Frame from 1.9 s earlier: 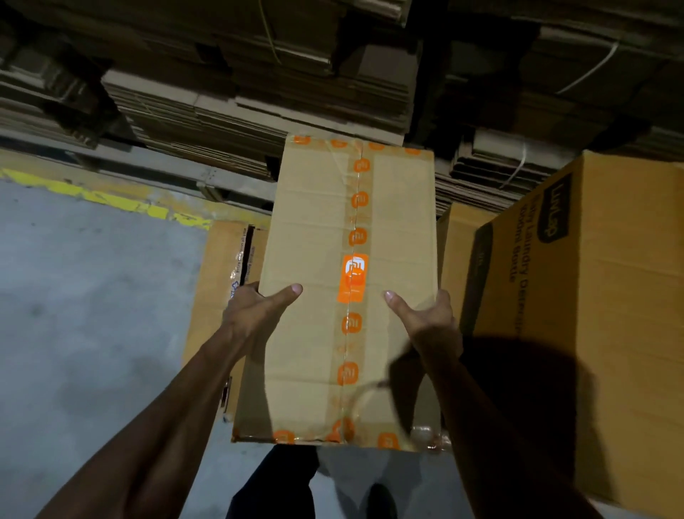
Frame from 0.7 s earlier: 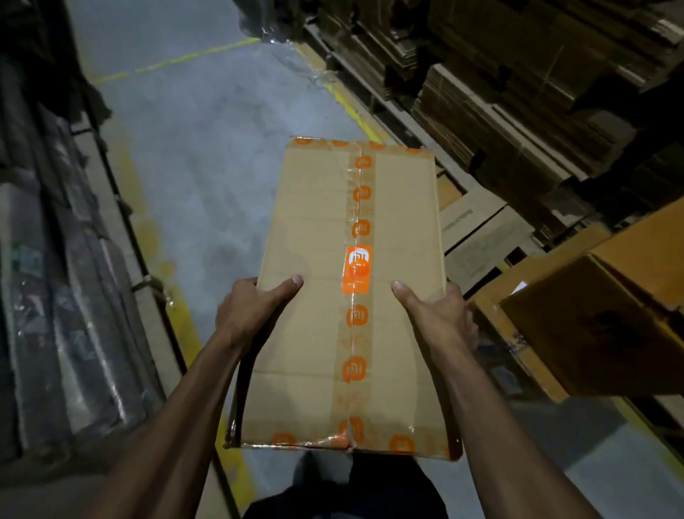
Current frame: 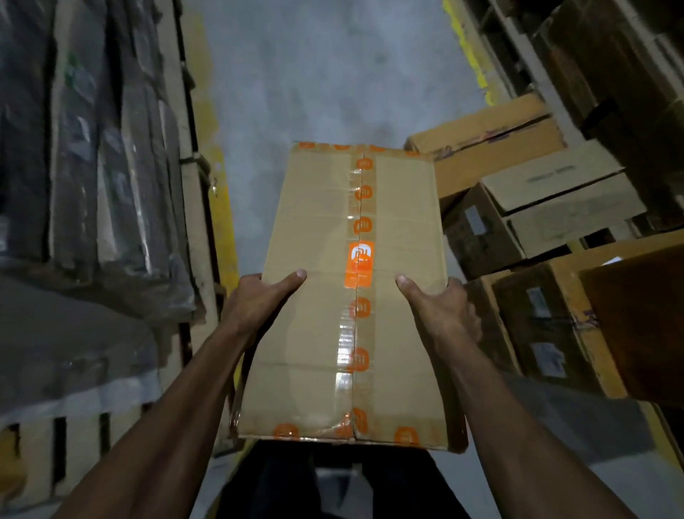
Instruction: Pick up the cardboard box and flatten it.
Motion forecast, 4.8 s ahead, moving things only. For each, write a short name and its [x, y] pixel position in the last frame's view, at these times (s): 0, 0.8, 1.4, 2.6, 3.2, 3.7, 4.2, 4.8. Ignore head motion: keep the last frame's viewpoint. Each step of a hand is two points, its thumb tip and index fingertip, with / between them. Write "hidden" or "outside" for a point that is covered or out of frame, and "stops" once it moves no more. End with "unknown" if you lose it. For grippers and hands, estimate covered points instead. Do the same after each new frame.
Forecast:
cardboard box with orange-logo tape: [355, 291] [338, 318] [340, 326] [335, 313] [324, 353] [333, 316] [339, 307] [321, 386]
left hand: [302, 269]/[284, 289] [306, 310]/[295, 313] [309, 362]/[292, 356] [296, 321]/[290, 326] [273, 315]/[272, 295] [299, 371]/[279, 313] [306, 348]/[290, 304] [297, 335]/[281, 291]
right hand: [403, 271]/[440, 280] [365, 316]/[393, 320] [353, 368]/[379, 371] [369, 339]/[378, 339] [367, 352]/[404, 324] [375, 311]/[401, 294] [360, 355]/[388, 325] [363, 342]/[398, 320]

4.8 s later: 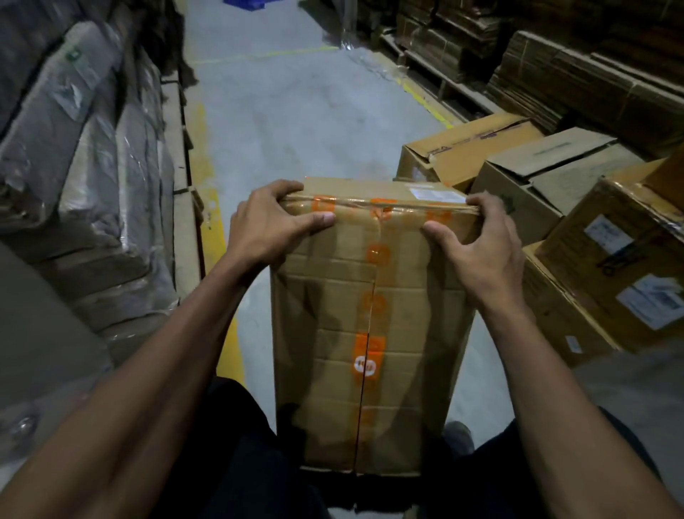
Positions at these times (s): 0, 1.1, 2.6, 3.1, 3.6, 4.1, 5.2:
cardboard box with orange-logo tape: [372, 321] [379, 282] [364, 294] [368, 291] [351, 295] [360, 295] [346, 280]
left hand: [334, 213]/[304, 186] [337, 308]/[310, 311] [354, 317]/[345, 297] [364, 313]/[339, 308] [307, 321]/[292, 313] [308, 316]/[296, 327] [297, 309]/[282, 310]
right hand: [428, 221]/[466, 194] [405, 313]/[447, 306] [395, 329]/[414, 307] [397, 331]/[415, 308] [396, 330]/[414, 306] [392, 327]/[412, 306] [379, 311]/[395, 307]

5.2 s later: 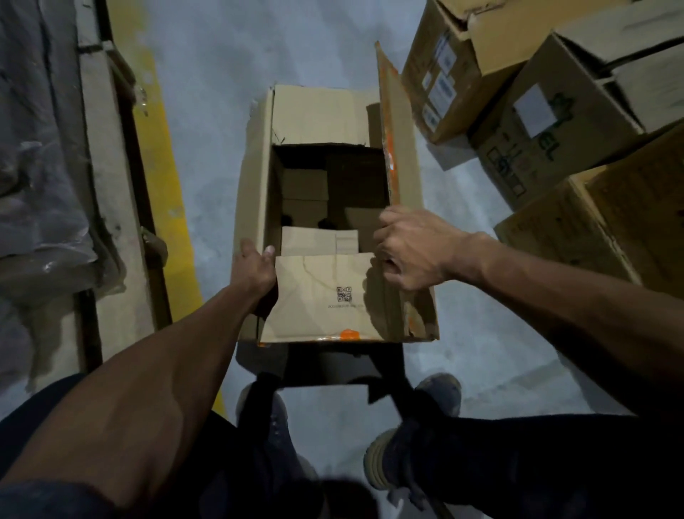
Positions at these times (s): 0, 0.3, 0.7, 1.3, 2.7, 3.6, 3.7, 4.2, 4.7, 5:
cardboard box with orange-logo tape: [335, 214] [354, 213] [350, 216] [350, 207] [348, 208] [346, 267] [348, 268] [333, 261] [323, 255] [329, 230]
left hand: [266, 246]/[247, 244] [266, 251]/[244, 245] [267, 252]/[250, 246] [277, 232]/[254, 221] [316, 333]/[316, 325] [340, 367]/[318, 342] [347, 313]/[325, 314] [328, 150]/[334, 179] [340, 120]/[334, 123] [376, 61]/[363, 77]
right hand: [380, 270]/[405, 267] [451, 255]/[458, 252] [409, 259]/[435, 251] [402, 247]/[441, 229] [378, 332]/[385, 325] [409, 310]/[414, 288] [422, 289]/[441, 262] [419, 279]/[435, 248] [396, 282]/[417, 253] [393, 279]/[416, 248]

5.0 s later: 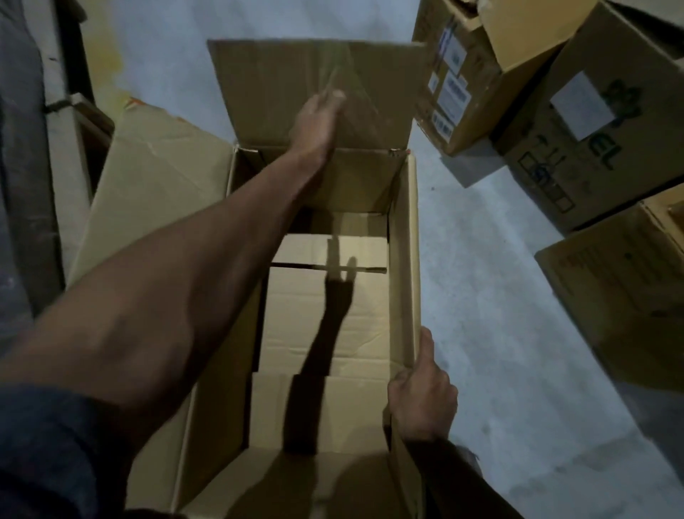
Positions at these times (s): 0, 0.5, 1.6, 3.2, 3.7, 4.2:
cardboard box with orange-logo tape: [310, 310] [311, 327] [312, 329] [365, 396] [356, 320] [350, 315]
left hand: [349, 88]/[340, 105] [334, 180]/[328, 152] [222, 343]/[191, 321] [319, 436]/[315, 379] [422, 461]/[383, 398] [412, 463]/[380, 435]
right hand: [399, 363]/[427, 319] [403, 365]/[430, 317] [411, 374]/[431, 333] [613, 465]/[597, 388] [583, 389]/[607, 302] [572, 371]/[599, 290]

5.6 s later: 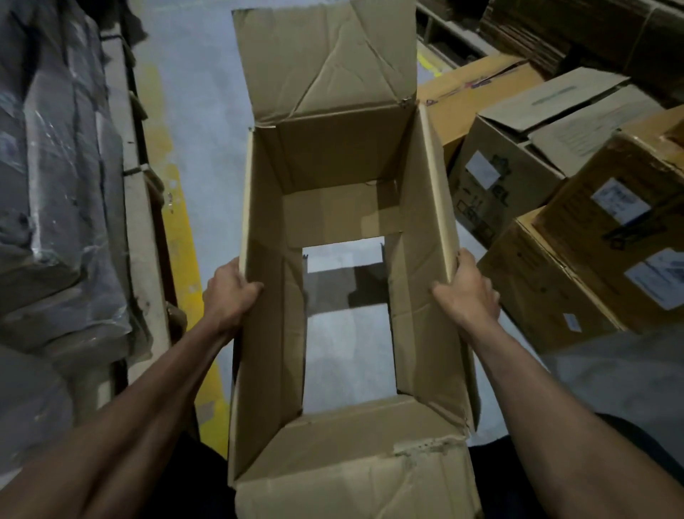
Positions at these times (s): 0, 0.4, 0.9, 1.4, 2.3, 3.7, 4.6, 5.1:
cardboard box with orange-logo tape: [344, 284] [356, 302] [341, 299] [300, 274] [362, 284] [381, 266] [316, 150] [335, 246]
left hand: [263, 287]/[258, 272] [272, 302]/[263, 286] [351, 290]/[342, 244] [346, 272]/[337, 252] [274, 255]/[236, 205] [368, 245]/[351, 234] [276, 81]/[248, 104] [295, 268]/[298, 284]
right hand: [429, 280]/[454, 252] [441, 275]/[453, 257] [429, 273]/[438, 248] [398, 270]/[404, 237] [453, 241]/[464, 219] [433, 201]/[457, 182] [405, 263]/[406, 260] [386, 279]/[393, 269]

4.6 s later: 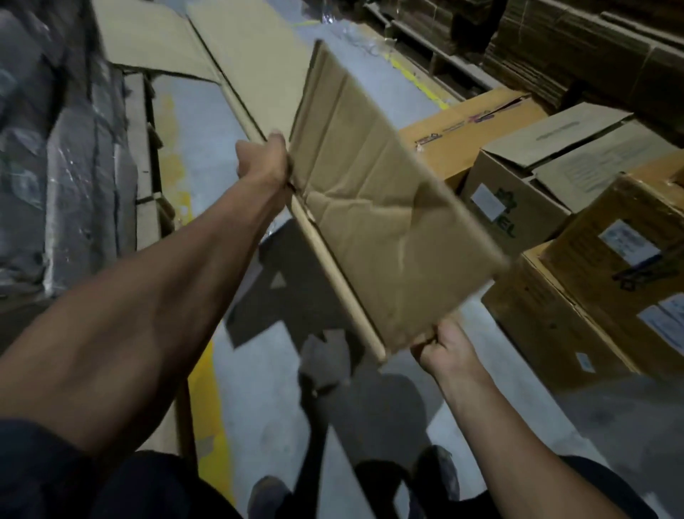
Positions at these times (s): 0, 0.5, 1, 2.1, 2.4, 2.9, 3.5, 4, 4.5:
cardboard box with orange-logo tape: [321, 193] [338, 285] [317, 298] [278, 260] [259, 209] outside hidden hidden hidden
left hand: [283, 131]/[257, 149] [298, 308]/[301, 323] [278, 373]/[303, 375] [246, 343]/[243, 341] [205, 306]/[203, 304] outside unknown
right hand: [409, 304]/[411, 299] [390, 319]/[397, 307] [383, 319]/[391, 304] [359, 307]/[365, 290] [371, 262]/[381, 246] outside unknown

